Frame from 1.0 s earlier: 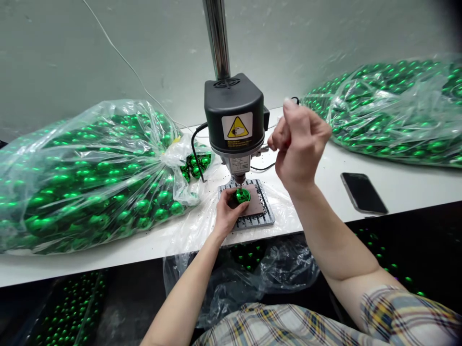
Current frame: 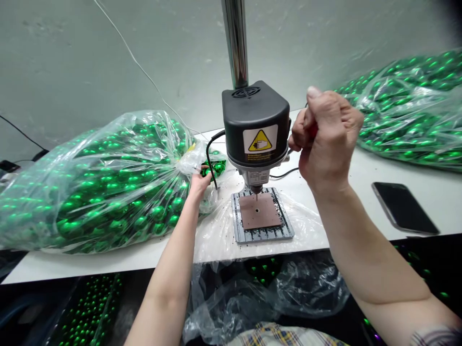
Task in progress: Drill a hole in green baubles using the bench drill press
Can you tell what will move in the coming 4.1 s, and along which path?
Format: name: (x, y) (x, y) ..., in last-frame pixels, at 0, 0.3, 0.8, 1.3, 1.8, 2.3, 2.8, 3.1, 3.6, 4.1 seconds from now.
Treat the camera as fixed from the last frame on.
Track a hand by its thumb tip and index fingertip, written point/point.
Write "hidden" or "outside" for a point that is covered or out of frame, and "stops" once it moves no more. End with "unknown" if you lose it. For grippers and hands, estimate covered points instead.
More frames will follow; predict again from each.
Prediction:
drill press feed lever with red knob: (302, 136) (303, 137) (307, 138) (305, 136) (307, 137) (308, 137) (308, 136) (307, 136) (308, 156) (303, 166)
shiny green bauble: (206, 171) (202, 191) (235, 212) (241, 210) (243, 209) (254, 206) (257, 206) stops
left hand: (215, 172)/(209, 169) (196, 186)/(191, 188) (239, 209)/(229, 201) (246, 208)/(236, 201) (252, 210)/(239, 199) (263, 213)/(253, 195) (263, 213)/(252, 195) (263, 211)/(256, 198) stops
right hand: (307, 89)/(313, 131) (311, 86)/(314, 129) (322, 78)/(315, 127) (322, 78)/(314, 123) (323, 79)/(313, 124) (335, 77)/(316, 124) (335, 70)/(320, 124) (324, 74)/(319, 121) (329, 98)/(323, 149) (323, 151)/(323, 185)

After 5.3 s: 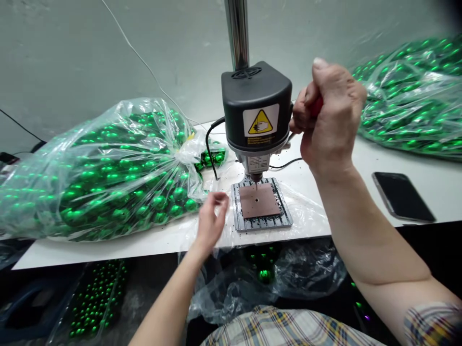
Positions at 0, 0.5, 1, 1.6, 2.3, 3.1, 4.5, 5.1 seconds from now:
drill press feed lever with red knob: (306, 119) (304, 113) (305, 117) (307, 117) (308, 117) (309, 117) (312, 131) (303, 151)
shiny green bauble: hidden hidden hidden (234, 196) (251, 191) (256, 195) stops
right hand: (323, 47)/(313, 105) (311, 60)/(311, 107) (313, 58)/(314, 106) (341, 31)/(313, 105) (372, 20)/(314, 102) (377, 23)/(316, 102) (342, 63)/(322, 124) (317, 141)/(326, 170)

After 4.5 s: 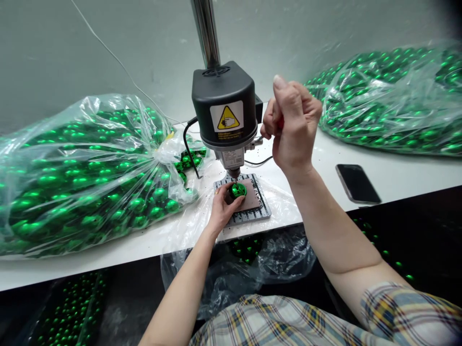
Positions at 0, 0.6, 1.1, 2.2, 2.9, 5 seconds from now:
drill press feed lever with red knob: (273, 128) (269, 147) (267, 154) (268, 117) (269, 119) (270, 145)
left hand: (243, 197)/(235, 183) (243, 197)/(236, 184) (243, 197)/(235, 184) (204, 163)/(201, 158) (195, 185)/(201, 187) unknown
right hand: (287, 68)/(282, 122) (278, 137)/(290, 164) (272, 165)/(288, 182) (273, 67)/(276, 114) (275, 60)/(278, 111) (280, 132)/(285, 165)

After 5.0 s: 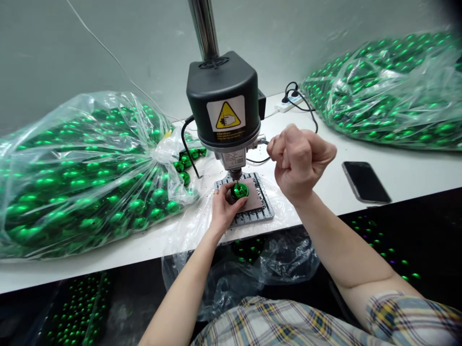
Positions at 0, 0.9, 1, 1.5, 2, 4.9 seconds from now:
drill press feed lever with red knob: (275, 145) (276, 133) (278, 123) (276, 121) (277, 123) (276, 133)
shiny green bauble: hidden (238, 193) (235, 207) hidden hidden hidden
shiny green bauble: hidden hidden hidden hidden (180, 172) (238, 194)
right hand: (287, 131)/(291, 167) (288, 90)/(286, 140) (285, 60)/(288, 119) (285, 61)/(290, 118) (286, 61)/(289, 117) (285, 89)/(286, 140)

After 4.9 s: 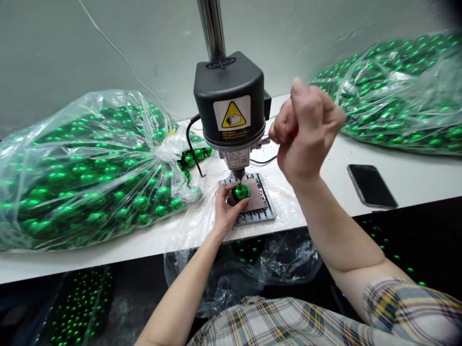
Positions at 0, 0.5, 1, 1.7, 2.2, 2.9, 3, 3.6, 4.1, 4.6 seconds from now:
drill press feed lever with red knob: (282, 134) (281, 123) (281, 122) (281, 124) (280, 123) (285, 121) stops
shiny green bauble: (241, 193) (241, 261) hidden hidden hidden hidden hidden hidden hidden hidden
shiny green bauble: hidden hidden (188, 163) (220, 198) (216, 191) (229, 186) (233, 187) (239, 188) stops
left hand: (248, 199)/(237, 188) (194, 183)/(199, 180) (197, 169)/(192, 162) (228, 196)/(212, 191) (214, 188)/(210, 183) (234, 190)/(222, 182) (238, 191)/(227, 183) (243, 194)/(235, 181) (246, 199)/(238, 182) (248, 193)/(233, 182)
right hand: (292, 90)/(291, 141) (291, 63)/(297, 117) (292, 60)/(295, 118) (293, 64)/(294, 116) (291, 69)/(293, 119) (297, 63)/(292, 115) (300, 62)/(292, 114) (301, 64)/(293, 116) stops

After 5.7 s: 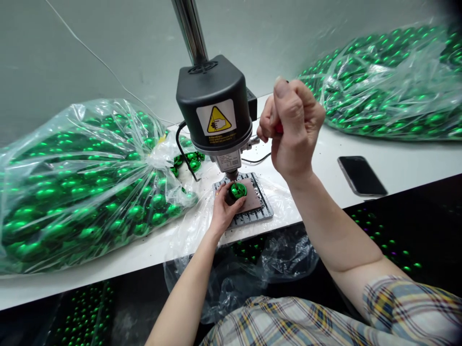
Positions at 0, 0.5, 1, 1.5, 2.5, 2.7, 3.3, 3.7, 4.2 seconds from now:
drill press feed lever with red knob: (269, 131) (269, 135) (266, 144) (267, 153) (264, 120) (264, 120) (263, 117) (265, 116) (268, 118)
shiny green bauble: (238, 191) (237, 193) (238, 193) (238, 192) (227, 219) (255, 289) hidden hidden hidden
shiny green bauble: hidden hidden hidden hidden hidden hidden hidden (211, 200) (231, 193)
left hand: (245, 199)/(235, 183) (245, 199)/(235, 185) (245, 199)/(235, 184) (244, 199)/(235, 184) (239, 231)/(226, 213) (208, 207)/(205, 200) unknown
right hand: (280, 80)/(283, 126) (276, 86)/(281, 131) (281, 126)/(289, 160) (272, 161)/(289, 179) (263, 48)/(276, 108) (259, 54)/(274, 110) (259, 63)/(275, 112) (263, 49)/(275, 108) (263, 53)/(275, 110)

